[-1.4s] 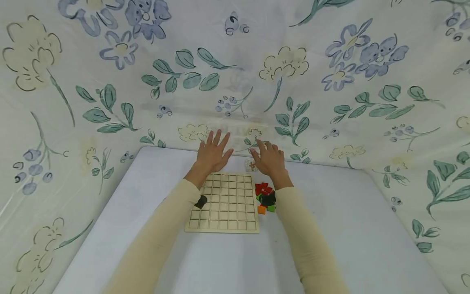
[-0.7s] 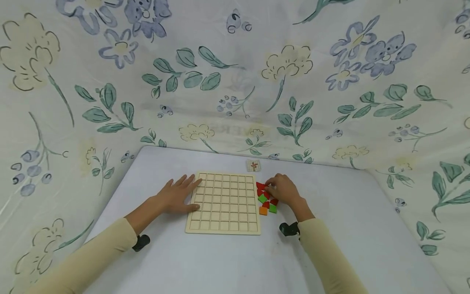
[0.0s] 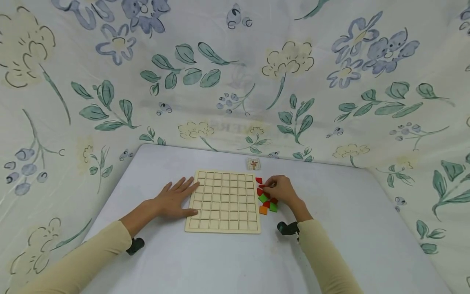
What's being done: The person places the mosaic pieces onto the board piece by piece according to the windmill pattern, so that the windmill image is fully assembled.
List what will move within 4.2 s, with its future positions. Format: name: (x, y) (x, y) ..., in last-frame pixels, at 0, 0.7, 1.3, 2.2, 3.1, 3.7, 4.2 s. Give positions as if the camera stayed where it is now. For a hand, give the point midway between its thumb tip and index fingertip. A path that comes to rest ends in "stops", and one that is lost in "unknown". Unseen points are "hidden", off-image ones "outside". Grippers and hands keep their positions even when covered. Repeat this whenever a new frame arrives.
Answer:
red quarter-circle mosaic piece: (261, 186) (256, 181) (248, 178) (229, 182) stops
right hand: (259, 188) (252, 181) (243, 176) (226, 180) (227, 182) (246, 181) (254, 181)

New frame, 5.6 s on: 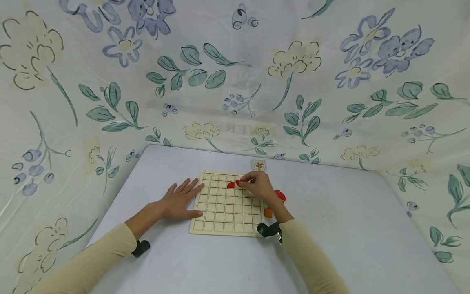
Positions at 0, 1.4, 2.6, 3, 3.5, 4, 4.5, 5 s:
red quarter-circle mosaic piece: (239, 183) (231, 191) stops
red quarter-circle mosaic piece: (278, 193) (278, 193) (278, 193) (278, 193) (278, 193) (277, 193) (276, 194) (269, 187)
right hand: (235, 183) (226, 192) (249, 191) (259, 191) (270, 192) (273, 194) (272, 195) (264, 187)

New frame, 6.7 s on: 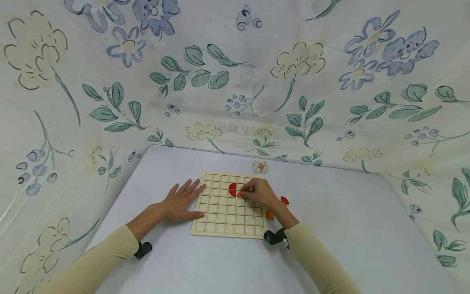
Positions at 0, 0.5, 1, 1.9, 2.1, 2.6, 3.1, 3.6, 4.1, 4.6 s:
red quarter-circle mosaic piece: (267, 196) (267, 196) (267, 196) (267, 195) (267, 194) (267, 190) (262, 187) (252, 192) (248, 193) (249, 194)
right hand: (236, 192) (248, 192) (259, 190) (261, 196) (261, 196) (260, 190) (255, 188) (247, 192) stops

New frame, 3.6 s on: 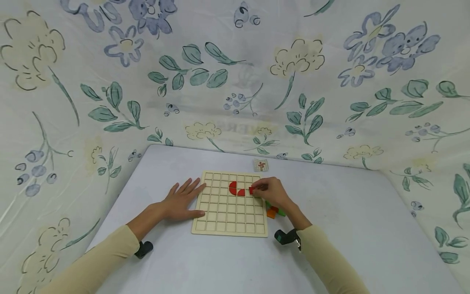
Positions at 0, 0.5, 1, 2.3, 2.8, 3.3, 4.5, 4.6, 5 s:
red quarter-circle mosaic piece: hidden hidden hidden (277, 197) (276, 198) (273, 193) (242, 197) (240, 198) (233, 199)
right hand: (247, 190) (244, 192) (246, 193) (269, 198) (271, 200) (266, 195) (238, 196) (236, 197) (230, 198)

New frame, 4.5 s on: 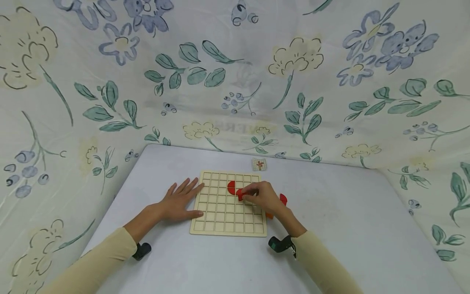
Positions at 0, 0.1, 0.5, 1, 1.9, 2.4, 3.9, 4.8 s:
red quarter-circle mosaic piece: (240, 197) (238, 198) (232, 199) stops
red quarter-circle mosaic piece: (283, 198) (283, 198) (283, 198) (283, 198) (283, 198) hidden (282, 193) (258, 189)
right hand: (237, 196) (234, 197) (229, 198) (227, 199) (239, 199) (257, 197) (272, 194) (251, 191)

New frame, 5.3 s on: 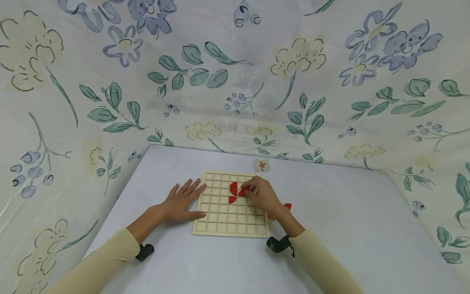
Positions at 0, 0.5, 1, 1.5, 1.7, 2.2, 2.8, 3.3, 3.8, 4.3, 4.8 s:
red quarter-circle mosaic piece: (245, 188) (230, 193) (224, 196) stops
right hand: (238, 190) (224, 194) (218, 194) (215, 198) (215, 199) (217, 201) (227, 201) (240, 200) (249, 202) (261, 201) (274, 203)

